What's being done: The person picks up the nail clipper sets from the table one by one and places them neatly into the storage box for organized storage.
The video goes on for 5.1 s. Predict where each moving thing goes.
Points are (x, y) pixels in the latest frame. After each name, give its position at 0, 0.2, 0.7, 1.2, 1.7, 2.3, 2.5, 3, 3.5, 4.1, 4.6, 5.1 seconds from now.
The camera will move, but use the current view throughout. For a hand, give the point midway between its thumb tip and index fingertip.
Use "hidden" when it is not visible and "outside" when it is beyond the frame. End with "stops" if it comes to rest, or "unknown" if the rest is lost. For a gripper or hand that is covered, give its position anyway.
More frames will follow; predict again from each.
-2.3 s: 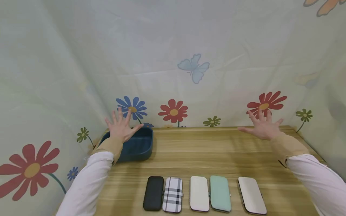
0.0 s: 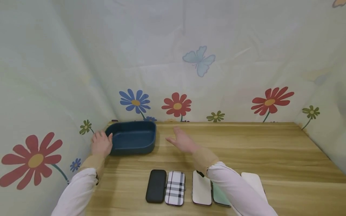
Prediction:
dark blue storage box: (131, 138) (131, 138) (131, 138) (131, 138) (130, 138) (130, 138) (132, 138) (135, 137) (140, 136) (145, 136) (150, 135) (153, 136)
left hand: (111, 133) (107, 134) (104, 135) (106, 135) (108, 137) (107, 140) (108, 140) (113, 139) (119, 137) (125, 137) (129, 136) (132, 135)
right hand: (173, 132) (168, 133) (161, 135) (156, 137) (154, 139) (155, 139) (156, 138) (160, 138) (165, 137) (170, 136) (175, 135) (178, 135)

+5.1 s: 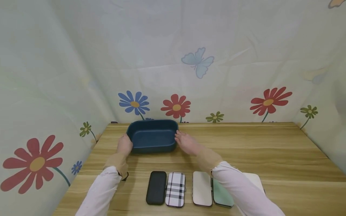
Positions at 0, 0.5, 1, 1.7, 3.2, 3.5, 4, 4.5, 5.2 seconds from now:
dark blue storage box: (153, 137) (156, 137) (159, 137) (164, 136) (174, 136) (176, 137) (179, 138) stops
left hand: (132, 137) (135, 138) (138, 137) (142, 138) (152, 139) (154, 139) (156, 138) (157, 139) (158, 135)
right hand: (178, 136) (182, 136) (185, 136) (190, 136) (201, 136) (204, 137) (205, 135) (208, 133) (210, 133)

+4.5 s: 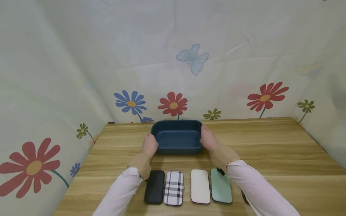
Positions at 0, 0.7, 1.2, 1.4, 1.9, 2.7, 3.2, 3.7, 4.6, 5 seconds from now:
dark blue storage box: (177, 137) (180, 138) (182, 138) (183, 138) (187, 139) (192, 140) (193, 141) stops
left hand: (156, 138) (156, 134) (160, 134) (161, 134) (165, 136) (168, 137) (169, 138) stops
right hand: (205, 131) (207, 130) (209, 130) (211, 130) (215, 131) (219, 133) (220, 133) stops

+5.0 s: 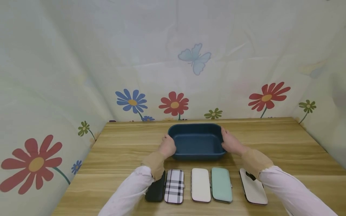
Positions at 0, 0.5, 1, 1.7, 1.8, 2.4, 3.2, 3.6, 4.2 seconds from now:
left hand: (172, 139) (172, 139) (172, 139) (175, 131) (176, 131) stops
right hand: (224, 134) (225, 134) (225, 135) (226, 135) (226, 135) (226, 135) (225, 131) (235, 141) (248, 161)

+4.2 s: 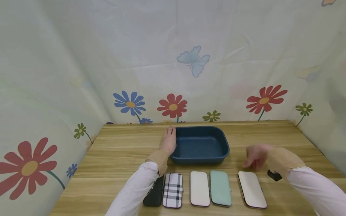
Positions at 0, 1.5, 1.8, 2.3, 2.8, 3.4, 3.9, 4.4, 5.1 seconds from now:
white nail clipper case: (252, 190) (251, 188) (250, 186) (248, 184) (248, 181) (250, 173) (248, 170) (238, 159) (227, 151)
right hand: (246, 163) (246, 173) (244, 173) (242, 171) (243, 169) (245, 162) (244, 159) (235, 150) (227, 143)

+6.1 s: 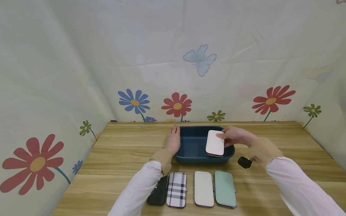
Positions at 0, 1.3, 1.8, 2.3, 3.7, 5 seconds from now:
white nail clipper case: (215, 143) (194, 144) (190, 145) (185, 147) (182, 148) (183, 148)
right hand: (218, 137) (198, 135) (195, 135) (190, 140) stops

